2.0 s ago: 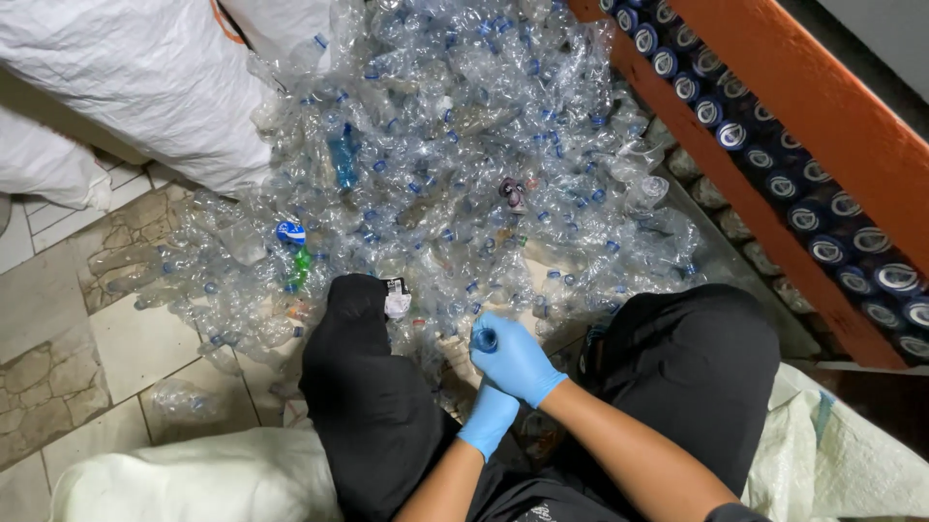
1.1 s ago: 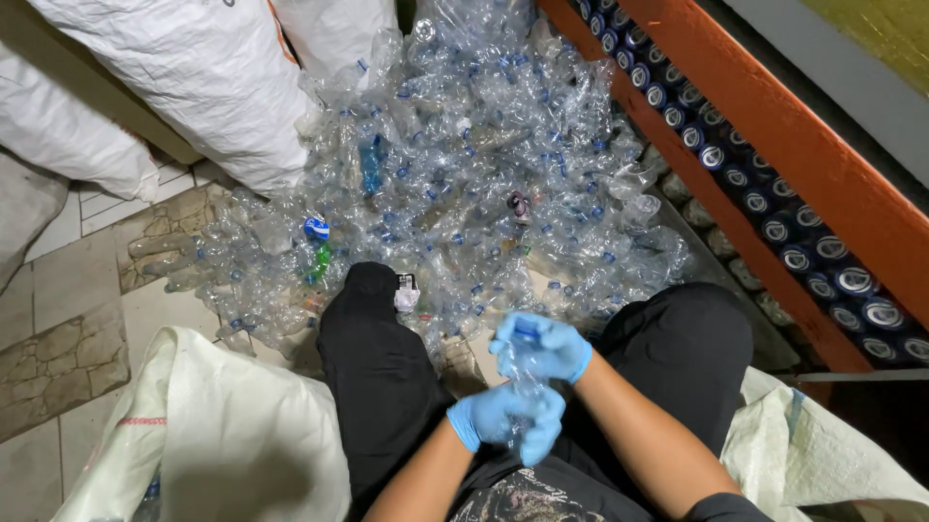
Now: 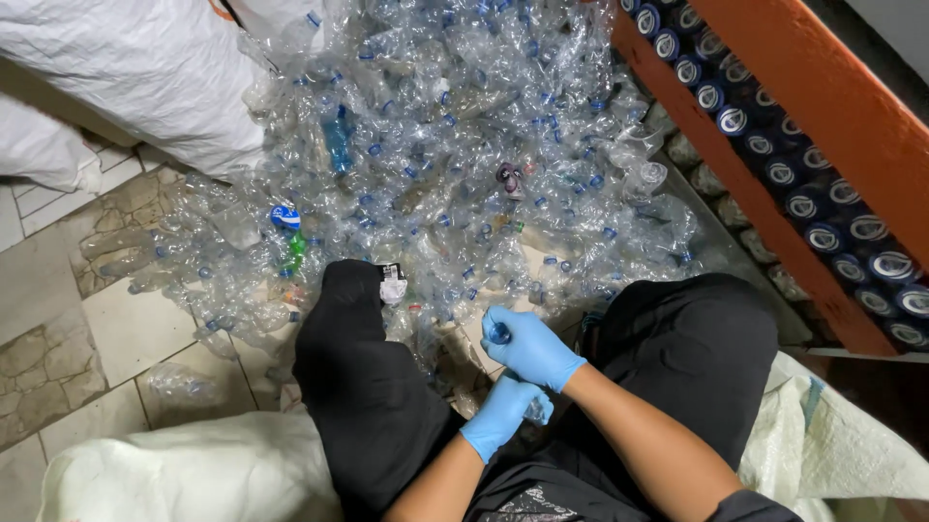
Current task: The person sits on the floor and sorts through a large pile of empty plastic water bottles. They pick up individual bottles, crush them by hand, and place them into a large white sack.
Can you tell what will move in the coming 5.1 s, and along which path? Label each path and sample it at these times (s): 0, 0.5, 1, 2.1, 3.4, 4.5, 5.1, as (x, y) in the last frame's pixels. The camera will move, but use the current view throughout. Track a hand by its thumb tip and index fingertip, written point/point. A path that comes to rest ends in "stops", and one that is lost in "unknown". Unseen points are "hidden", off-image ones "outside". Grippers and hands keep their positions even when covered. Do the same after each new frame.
clear plastic bottle with blue neck ring: (518, 374) (525, 369) (507, 359) outside hidden hidden hidden
clear plastic bottle with blue neck ring: hidden hidden hidden hidden hidden (489, 253) (500, 300)
left hand: (538, 399)/(540, 403) (504, 341)/(558, 366) (475, 329)/(516, 338) outside (463, 278)/(454, 277) (487, 257)/(473, 243) (508, 286)/(523, 274)
right hand: (490, 345)/(492, 341) (494, 324)/(507, 328) (476, 329)/(487, 322) (491, 359)/(485, 356) (522, 352)/(524, 341) (519, 245)/(521, 243) (539, 280)/(496, 222)

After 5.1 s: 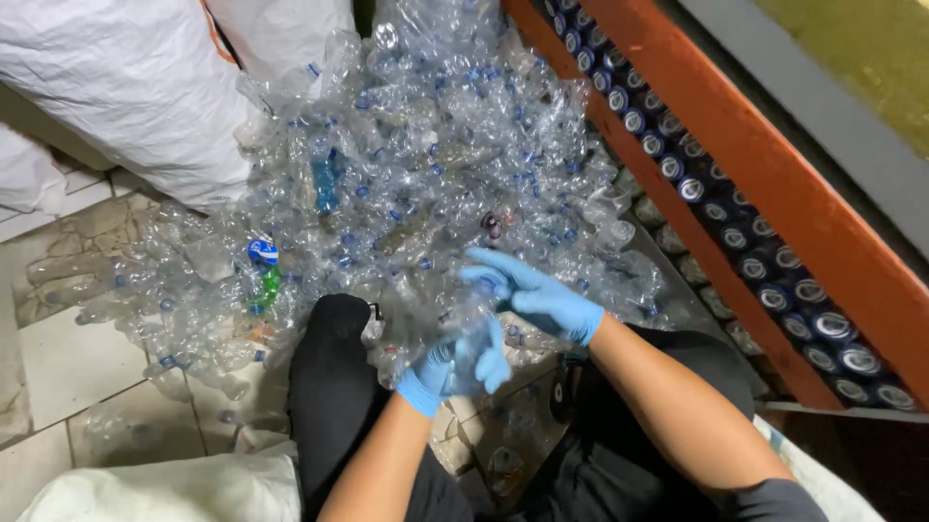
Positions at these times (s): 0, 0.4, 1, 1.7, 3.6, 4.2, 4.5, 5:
clear plastic bottle with blue neck ring: (467, 322) (479, 325) (478, 316) (480, 349) hidden hidden hidden hidden
left hand: (475, 310)/(491, 300) (479, 338)/(491, 314) (495, 333)/(496, 321) (457, 350)/(508, 344) outside (461, 364)/(455, 356) (478, 352)/(469, 337) (479, 358)/(470, 347)
right hand: (506, 300)/(467, 247) (481, 306)/(483, 288) (467, 302)/(482, 290) (475, 333)/(464, 309) (493, 363)/(489, 343) (542, 345)/(539, 335) (565, 345)/(562, 332) (547, 344)/(548, 345)

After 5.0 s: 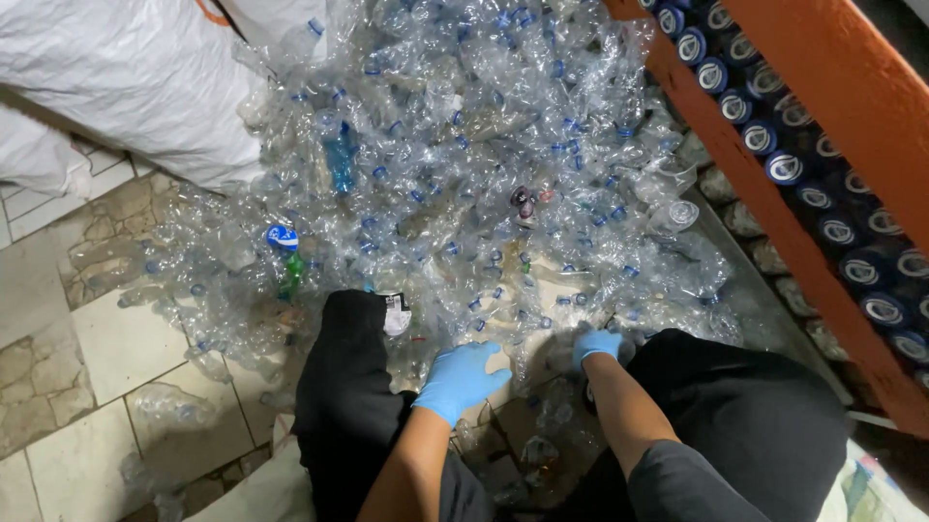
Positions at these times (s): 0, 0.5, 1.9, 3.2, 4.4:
clear plastic bottle with blue neck ring: hidden (502, 331) (517, 387) (522, 413) outside
left hand: (507, 371)/(498, 353) (495, 360)/(480, 335) (533, 437)/(489, 367) (533, 451)/(527, 450) outside
right hand: (584, 339)/(585, 338) (520, 332)/(527, 314) (519, 351)/(524, 336) (518, 395)/(520, 390) (551, 328)/(553, 336)

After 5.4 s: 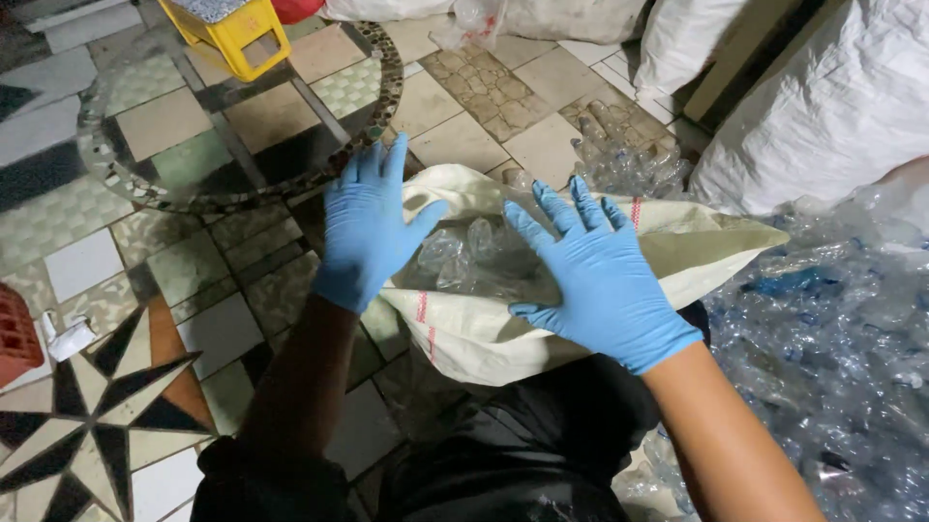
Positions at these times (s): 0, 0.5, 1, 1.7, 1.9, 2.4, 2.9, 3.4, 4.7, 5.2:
open white woven sack with red stripe: (523, 278) (538, 273) (542, 267) (535, 258) (542, 261) (550, 263) (539, 259) (536, 274) stops
heap of empty clear plastic bottles: (827, 362) (827, 362) (827, 362) (827, 362) (827, 362) (827, 362) (827, 362) (827, 362) (827, 362) (806, 391)
left hand: (445, 208)/(405, 140) (418, 186)/(403, 183) (417, 169)/(398, 164) (407, 176)/(403, 174) (411, 174)/(406, 159) (419, 192)/(415, 168) (420, 230)/(405, 208) (474, 255)/(427, 179) (784, 420)/(801, 395) (872, 229)/(853, 196)
right hand: (517, 310)/(514, 210) (503, 329)/(482, 236) (535, 251)/(551, 187) (496, 320)/(477, 244) (504, 286)/(514, 245) (529, 299)/(513, 228) (462, 325)/(465, 248) (570, 314)/(561, 257) outside unknown

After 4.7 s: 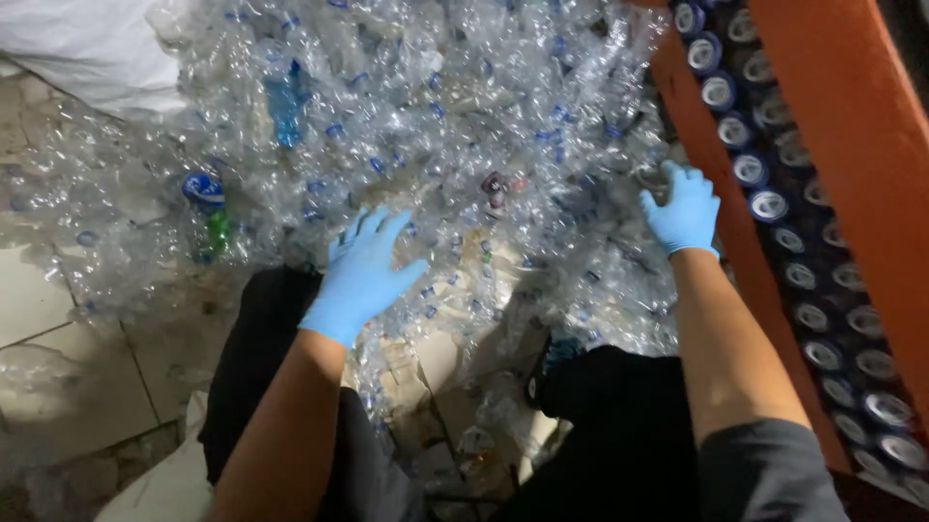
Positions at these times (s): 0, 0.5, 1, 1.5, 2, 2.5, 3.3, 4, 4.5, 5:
heap of empty clear plastic bottles: (428, 145) (419, 141) (425, 149) (418, 170) (424, 170) (427, 163) (432, 186) (400, 205) stops
left hand: (420, 256)/(403, 210) outside (258, 130)/(267, 103) (390, 219)/(385, 209) (362, 154)/(355, 154) (328, 49)/(304, 63) (454, 253)/(447, 245) (442, 434)/(424, 366) (370, 366)/(374, 356) (386, 400)/(391, 388)

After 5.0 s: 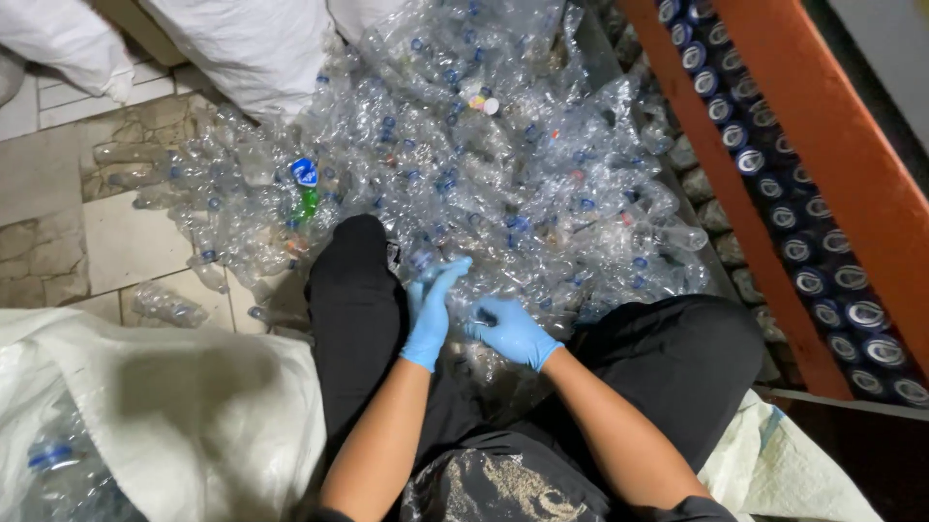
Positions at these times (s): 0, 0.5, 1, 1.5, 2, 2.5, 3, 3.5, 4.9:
clear plastic bottle with blue neck ring: (457, 294) (458, 305) (457, 297) (468, 300) (467, 308) (449, 294) (475, 302) (494, 322) hidden
left hand: (467, 267)/(470, 263) (458, 266)/(468, 293) (431, 266)/(448, 274) (445, 259)/(477, 265) (469, 266)/(485, 299) (428, 252)/(457, 276) (478, 265)/(483, 271) (522, 299)/(519, 328) outside
right hand: (466, 330)/(469, 323) (468, 329)/(459, 320) (476, 323)/(478, 273) (473, 331)/(477, 309) (483, 334)/(475, 328) (465, 335)/(466, 284) (485, 320)/(495, 304) (490, 360)/(483, 365) (497, 369)/(495, 352)

